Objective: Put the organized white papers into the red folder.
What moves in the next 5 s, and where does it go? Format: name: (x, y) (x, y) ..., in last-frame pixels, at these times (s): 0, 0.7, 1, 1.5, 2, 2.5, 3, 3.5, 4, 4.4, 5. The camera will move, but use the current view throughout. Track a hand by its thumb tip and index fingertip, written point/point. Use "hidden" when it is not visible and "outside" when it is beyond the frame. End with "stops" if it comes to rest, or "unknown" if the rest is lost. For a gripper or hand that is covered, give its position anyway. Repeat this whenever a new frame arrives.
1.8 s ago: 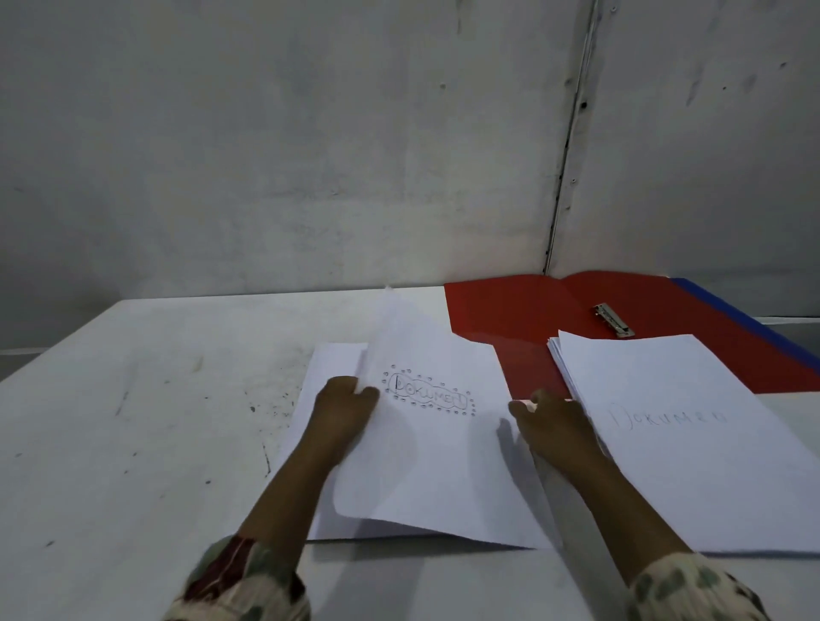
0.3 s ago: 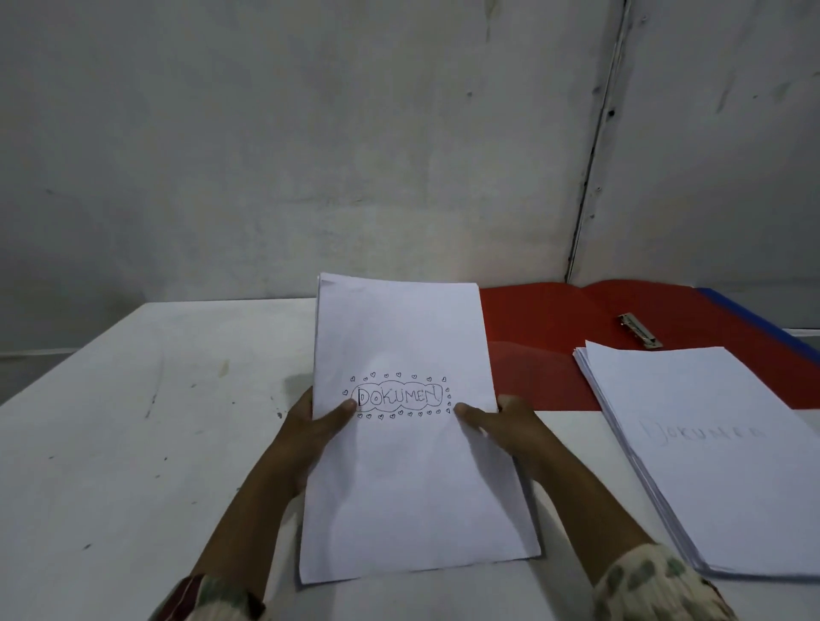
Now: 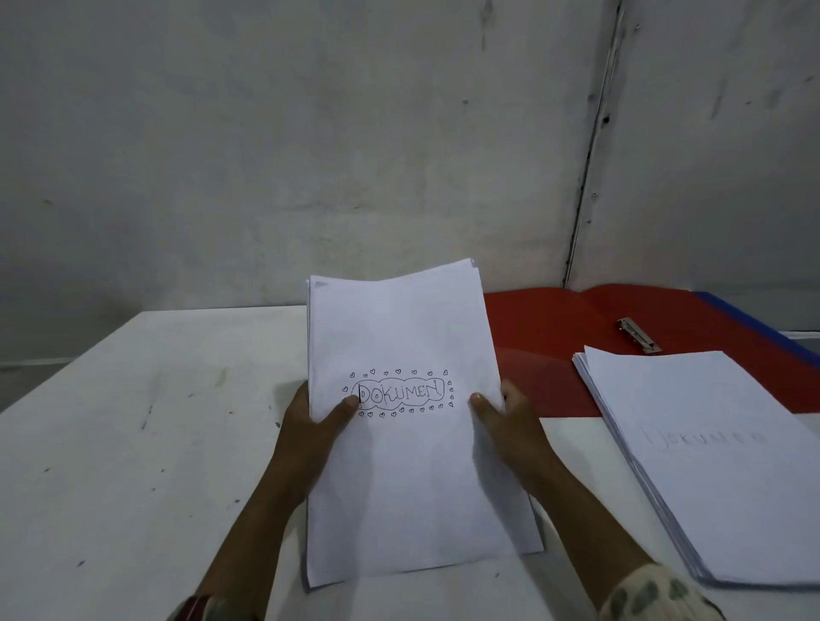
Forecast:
white paper stack with decorated DOKUMEN title: (407, 412) (398, 351) (437, 376) (465, 389) (398, 409) (365, 416) (357, 416) stops
red folder: (625, 338) (625, 338) (625, 338) (625, 338) (625, 338) (625, 338) (625, 338) (625, 338) (623, 338) (623, 336) (621, 306)
left hand: (353, 392)/(341, 374) (351, 366)/(341, 354) (349, 354)/(390, 364) (422, 384)/(418, 375) (347, 412)/(346, 392) (313, 415)/(307, 395) (306, 413)/(298, 396) (305, 411)/(293, 394) (303, 412)/(290, 392) (303, 412)/(292, 394) (299, 415)/(295, 398)
right hand: (474, 391)/(471, 387) (463, 365)/(463, 353) (498, 382)/(500, 372) (529, 393)/(529, 384) (493, 398)/(477, 405) (484, 400)/(497, 372) (494, 392)/(497, 366) (490, 406)/(517, 381) (498, 401)/(498, 358) (539, 387)/(543, 389) (588, 289)/(574, 293)

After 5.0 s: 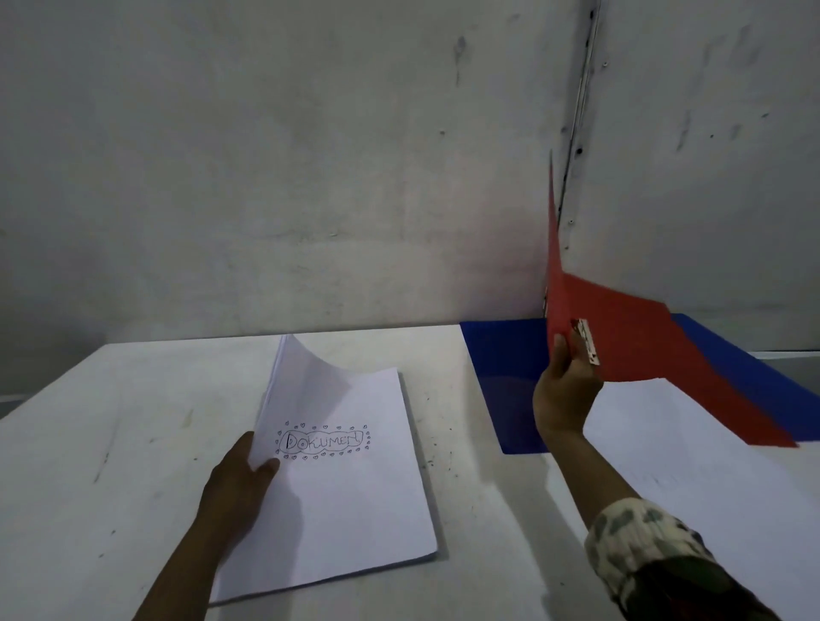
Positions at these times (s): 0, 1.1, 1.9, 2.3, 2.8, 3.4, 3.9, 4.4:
white paper stack with decorated DOKUMEN title: (327, 458) (160, 445) (252, 391) (336, 404) (431, 392) (462, 417) (424, 433) (425, 440)
red folder: (600, 339) (408, 399) (380, 440) (318, 469) stops
left hand: (269, 461)/(266, 440) (85, 473)/(76, 462) (192, 407)/(181, 395) (278, 415)/(271, 398) (331, 408)/(350, 416) (300, 509)/(296, 458) (312, 454)/(303, 469) (339, 469)/(311, 474)
right hand: (565, 327)/(553, 327) (308, 469)/(299, 455) (347, 484)/(320, 455) (441, 365)/(415, 397) (494, 395)/(493, 384) (525, 415)/(531, 403) (486, 433)/(489, 425) (485, 438)/(489, 426)

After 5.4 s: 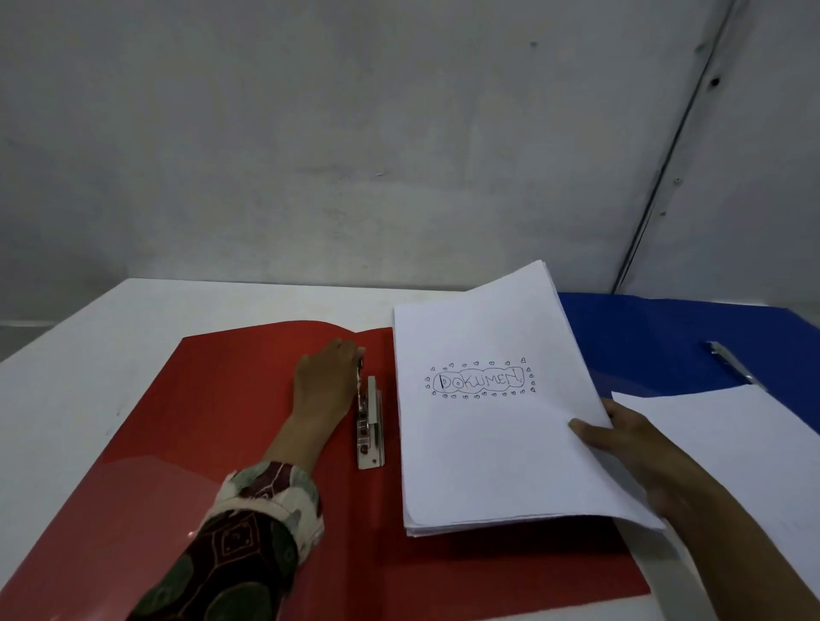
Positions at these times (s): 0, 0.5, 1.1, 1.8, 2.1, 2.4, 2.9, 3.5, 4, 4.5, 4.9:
white paper stack with decorated DOKUMEN title: (486, 403) (463, 428) (456, 433) (458, 438) (458, 440) (456, 439) (454, 436) (469, 447) stops
red folder: (348, 446) (348, 446) (348, 446) (348, 446) (348, 446) (348, 446) (348, 446) (348, 446) (348, 446) (350, 459) (348, 469)
left hand: (348, 348)/(352, 345) (357, 350)/(354, 373) (365, 346)/(362, 372) (368, 395)/(370, 408) (368, 435)/(354, 441) (367, 449)/(345, 456) (376, 460)/(340, 460) (364, 458)/(349, 471) (273, 512)/(205, 492) (97, 535)/outside (178, 504)/outside
right hand: (565, 420)/(562, 407) (537, 433)/(531, 413) (529, 443)/(525, 422) (531, 450)/(523, 429) (511, 440)/(521, 412) (497, 448)/(541, 407) (499, 449)/(535, 408) (507, 467)/(493, 430) (441, 512)/(432, 468) (440, 509)/(439, 472) (442, 508)/(443, 472)

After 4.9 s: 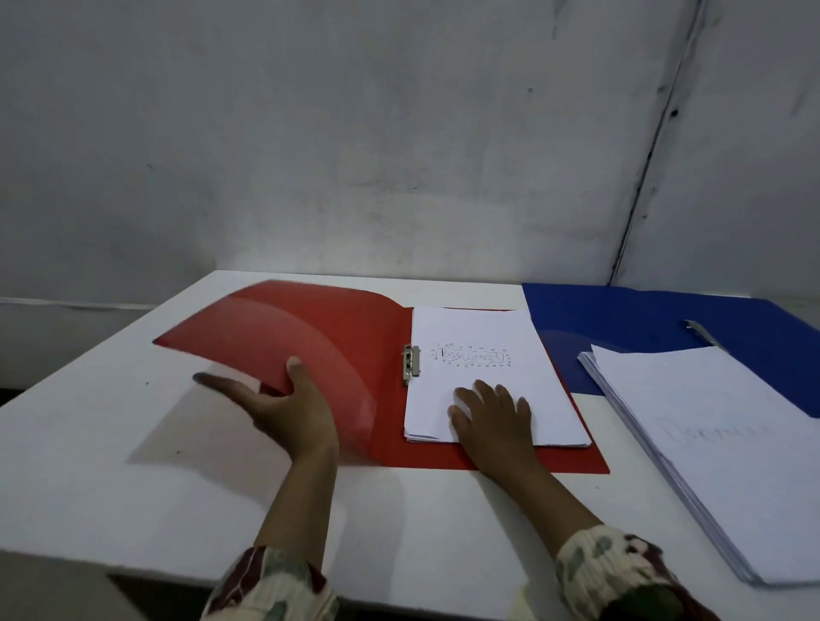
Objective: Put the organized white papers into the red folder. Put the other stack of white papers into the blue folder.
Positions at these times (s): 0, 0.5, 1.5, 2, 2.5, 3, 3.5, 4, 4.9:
red folder: (389, 375) (411, 367) (475, 385) (464, 380) (410, 365) (341, 364) (281, 352) (246, 349) (222, 338)
left hand: (295, 358)/(205, 368) (414, 339)/(408, 317) (443, 398)/(397, 354) (426, 386)/(400, 376) (355, 369)/(334, 366) (273, 349)/(253, 319) (248, 328)/(231, 314) (245, 312)/(209, 306) (277, 312)/(276, 312)
right hand: (454, 402)/(457, 391) (529, 335)/(514, 344) (542, 411)/(560, 411) (522, 406)/(562, 401) (459, 376)/(484, 382) (360, 358)/(393, 357) (295, 330)/(328, 327) (267, 330)/(290, 318) (318, 345)/(318, 346)

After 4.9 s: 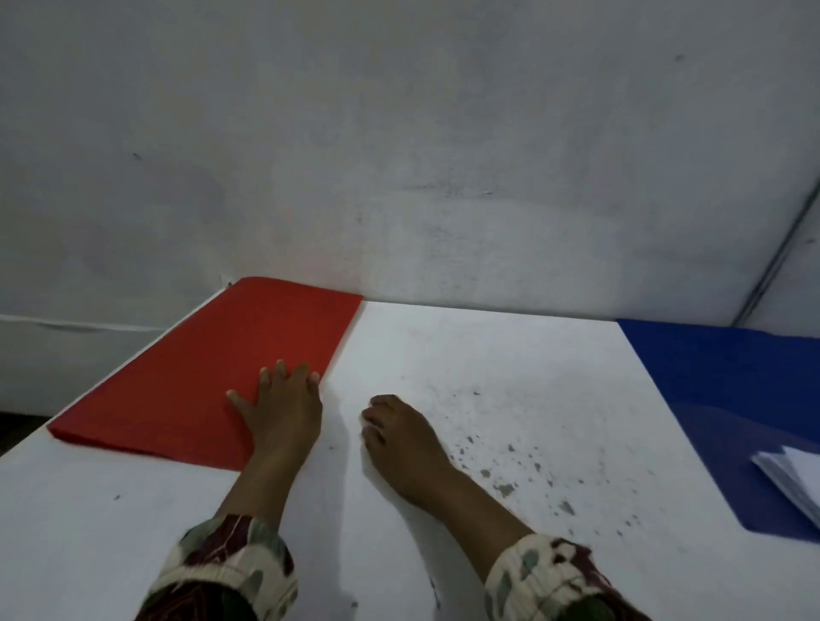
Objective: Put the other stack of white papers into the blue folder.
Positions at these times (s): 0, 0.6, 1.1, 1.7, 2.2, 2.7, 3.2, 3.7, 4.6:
red folder: (231, 365) (231, 333) stops
white paper stack with plain Dokumen title: (797, 480) (797, 480) (797, 480) (786, 550) (743, 517) (767, 549) (741, 521) (740, 516) (788, 519)
blue folder: (743, 397) (743, 397) (743, 397) (743, 397) (743, 397) (743, 397) (743, 397) (743, 397) outside
left hand: (311, 372)/(307, 366) (628, 509)/(587, 452) outside outside outside/(805, 499) outside (793, 485)/(711, 438) (784, 477)/(692, 421) outside
right hand: (371, 424)/(368, 420) (758, 498)/(762, 459) outside outside outside outside outside outside outside

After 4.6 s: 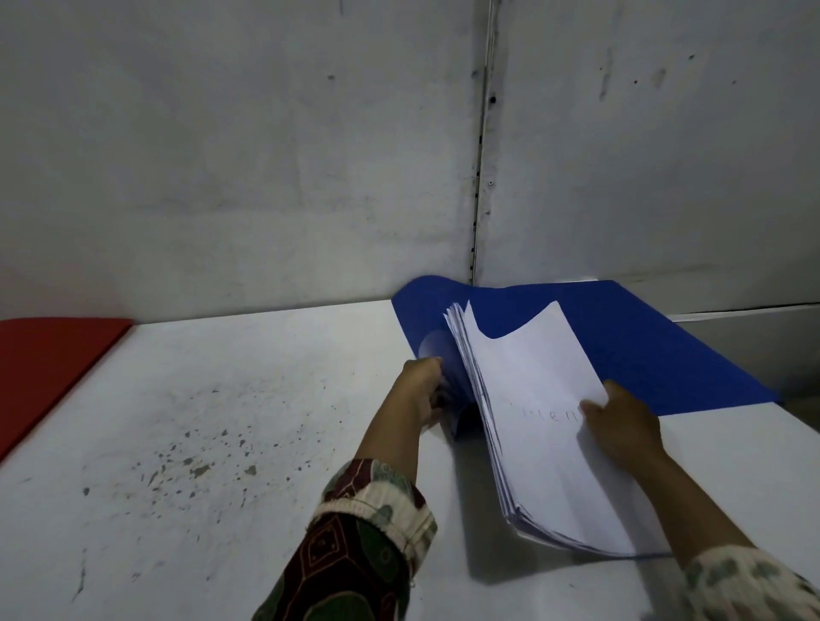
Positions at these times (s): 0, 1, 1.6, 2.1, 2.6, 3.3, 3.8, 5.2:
white paper stack with plain Dokumen title: (548, 429) (533, 431) (494, 450) (449, 458) (430, 446) (417, 437) (442, 441) (422, 408)
blue folder: (577, 335) (483, 328) (364, 421) (308, 445) (298, 455) stops
left hand: (444, 374)/(455, 380) (344, 381)/(342, 371) (114, 491)/(107, 483) (23, 550)/outside (267, 423)/(275, 446) (330, 419)/(335, 408) (306, 418)/(302, 419) (309, 349)/(305, 377)
right hand: (591, 399)/(599, 394) (592, 392)/(601, 386) (557, 427)/(561, 415) (500, 428)/(503, 426) (481, 413)/(482, 415) (475, 384)/(469, 389) (486, 427)/(489, 402) (464, 391)/(462, 376)

